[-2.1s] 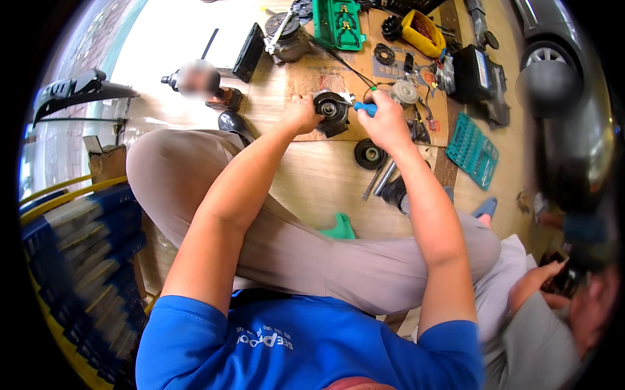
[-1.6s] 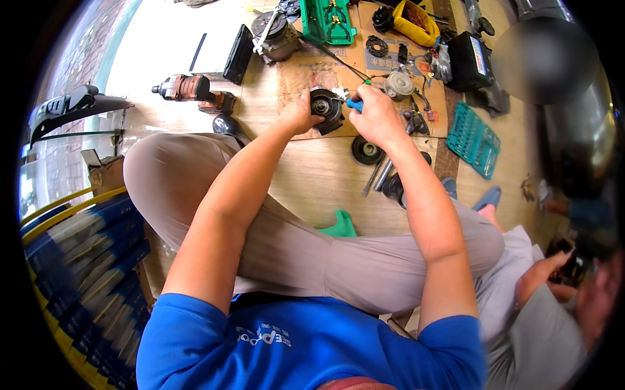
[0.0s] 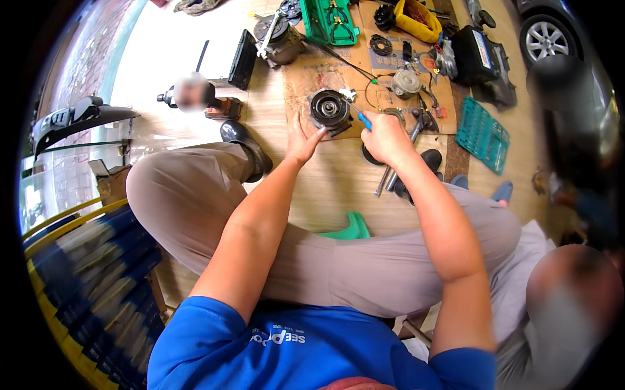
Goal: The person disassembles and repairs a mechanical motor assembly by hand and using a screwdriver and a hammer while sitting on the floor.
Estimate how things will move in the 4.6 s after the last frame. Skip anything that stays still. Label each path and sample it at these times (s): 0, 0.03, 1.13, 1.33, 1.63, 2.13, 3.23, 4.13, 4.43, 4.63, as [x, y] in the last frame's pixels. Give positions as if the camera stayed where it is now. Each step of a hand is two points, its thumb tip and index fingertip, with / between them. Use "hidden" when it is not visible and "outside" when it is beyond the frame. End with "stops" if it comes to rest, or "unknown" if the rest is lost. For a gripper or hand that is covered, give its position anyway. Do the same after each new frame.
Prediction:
blue-handled screwdriver: [364, 120] [365, 120] [367, 121] [364, 119] [364, 119] [410, 105] [407, 118] stops
left hand: [324, 130]/[295, 111] [321, 131]/[296, 114] [346, 118]/[315, 90] [345, 117]/[314, 91] [347, 117]/[316, 91] [347, 106]/[324, 85] [341, 111]/[333, 93] stops
right hand: [368, 129]/[366, 121] [368, 130]/[367, 122] [375, 137]/[374, 124] [374, 137]/[372, 122] [370, 138]/[371, 129] [405, 118]/[410, 114] [400, 121]/[411, 122] [388, 122]/[397, 119] [376, 129]/[380, 126] [374, 131]/[377, 129]

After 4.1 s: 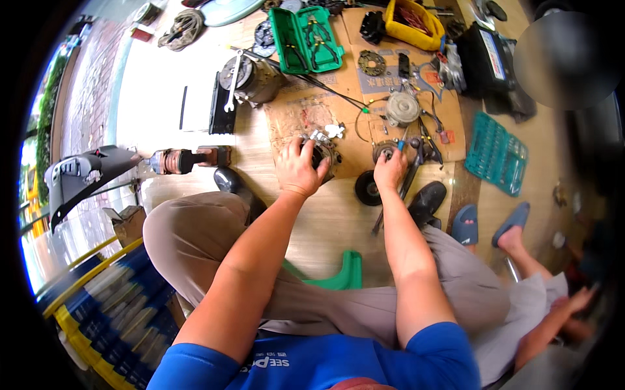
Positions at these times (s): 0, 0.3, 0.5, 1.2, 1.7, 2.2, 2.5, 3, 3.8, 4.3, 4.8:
left hand: [326, 160]/[313, 142] [326, 160]/[313, 142] [326, 160]/[315, 141] [324, 160]/[312, 142] [318, 157]/[306, 138] [314, 153]/[303, 135] [314, 152]/[302, 136] [313, 152]/[301, 135] [315, 156]/[305, 137] stops
right hand: [383, 154]/[394, 149] [371, 161]/[377, 157] [370, 163]/[374, 160] [365, 164]/[368, 162] [350, 125]/[345, 132] [337, 157]/[340, 161] [337, 156]/[341, 160] [340, 156]/[343, 160] [347, 154]/[350, 156] [371, 152]/[371, 152] [395, 152]/[396, 152]

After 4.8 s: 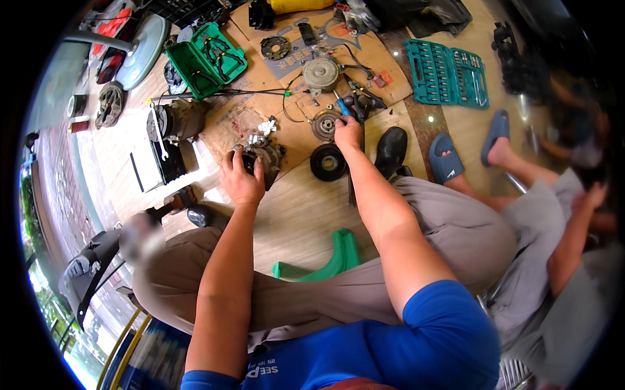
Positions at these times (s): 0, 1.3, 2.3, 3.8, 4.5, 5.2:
round silver cover: [321, 74] [334, 64] [328, 68] stops
left hand: [258, 159]/[241, 147] [262, 160]/[243, 148] [265, 160]/[245, 148] [272, 152]/[252, 142] [264, 152]/[245, 142] [263, 154]/[243, 141]
right hand: [338, 118]/[340, 117] [344, 69]/[339, 76] [286, 137]/[288, 138] [280, 168]/[284, 157] [309, 273]/[305, 252] [306, 288]/[302, 268]

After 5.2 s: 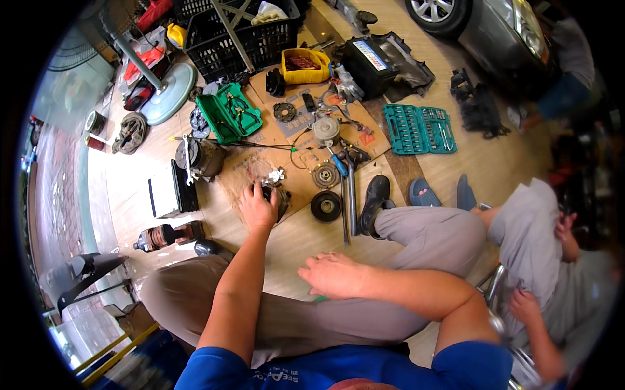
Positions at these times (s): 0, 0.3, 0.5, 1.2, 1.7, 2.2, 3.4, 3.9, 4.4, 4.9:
round metal compressor motor assembly: [273, 198] [274, 197] [275, 196] [272, 197] [271, 196] [264, 186] [263, 182] [265, 193] [266, 200] [264, 200]
yellow-handled pliers: hidden hidden hidden hidden hidden hidden [322, 32] [332, 108] [315, 200] [304, 206]
left hand: [274, 192]/[259, 181] [274, 192]/[258, 182] [274, 191]/[258, 181] [276, 192]/[261, 182] [278, 192]/[262, 183] [278, 200]/[262, 187] [279, 208]/[263, 194] [278, 197]/[262, 186] [260, 214]/[258, 222] [290, 199]/[301, 201]
right hand: [315, 293]/[311, 275] [315, 293]/[311, 275] [316, 292]/[311, 275] [317, 292]/[311, 274] [327, 281]/[322, 265] [323, 96]/[324, 97] [328, 40]/[322, 41] [353, 107]/[342, 113] [320, 182]/[317, 196] [301, 189]/[298, 200]

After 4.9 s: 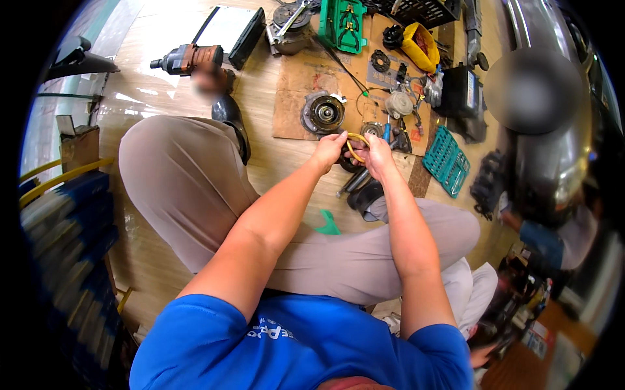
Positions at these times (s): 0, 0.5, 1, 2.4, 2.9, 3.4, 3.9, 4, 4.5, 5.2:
yellow-handled pliers: [353, 145] [343, 143] [342, 142] [354, 137] [365, 117] [361, 114] [354, 113] [355, 114] [362, 118] [341, 137]
left hand: [346, 131]/[351, 139] [340, 130]/[344, 137] [341, 129]/[344, 138] [350, 129]/[354, 137] [342, 121]/[317, 93] [344, 125]/[320, 94] [341, 126]/[320, 95] [341, 126]/[320, 95] [343, 127]/[320, 95] [333, 122]/[316, 93]
right hand: [368, 132]/[354, 137] [347, 136]/[338, 139] [360, 126]/[335, 138] [354, 143]/[352, 143] [366, 136]/[372, 125] [355, 135]/[366, 124] [349, 129]/[364, 121] [351, 129]/[364, 124] [362, 138]/[368, 131] [351, 122]/[336, 135]

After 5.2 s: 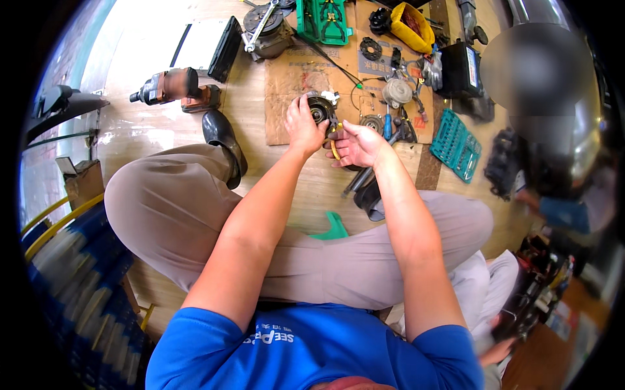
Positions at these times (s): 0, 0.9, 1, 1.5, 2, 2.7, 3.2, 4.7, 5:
blue-handled screwdriver: [388, 123] [388, 123] [388, 123] [389, 119] [380, 129] [388, 165] [339, 46] [334, 77] [333, 83]
yellow-handled pliers: [335, 138] [371, 142] [381, 151] [382, 151] [382, 151] [439, 255] [392, 147] [399, 97] [399, 97]
left hand: [325, 122]/[303, 95] [315, 119]/[295, 90] [319, 116]/[296, 90] [320, 121]/[294, 90] [317, 123]/[290, 92] [379, 164]/[394, 149] [362, 55]/[350, 49] [348, 84]/[341, 77] [343, 93]/[339, 87]
right hand: [343, 120]/[329, 136] [351, 132]/[351, 143] [360, 139]/[360, 149] [379, 134]/[385, 129] [363, 136]/[362, 136] [410, 168]/[398, 162] [375, 136]/[378, 143] [388, 144]/[390, 149] [377, 137]/[382, 142]

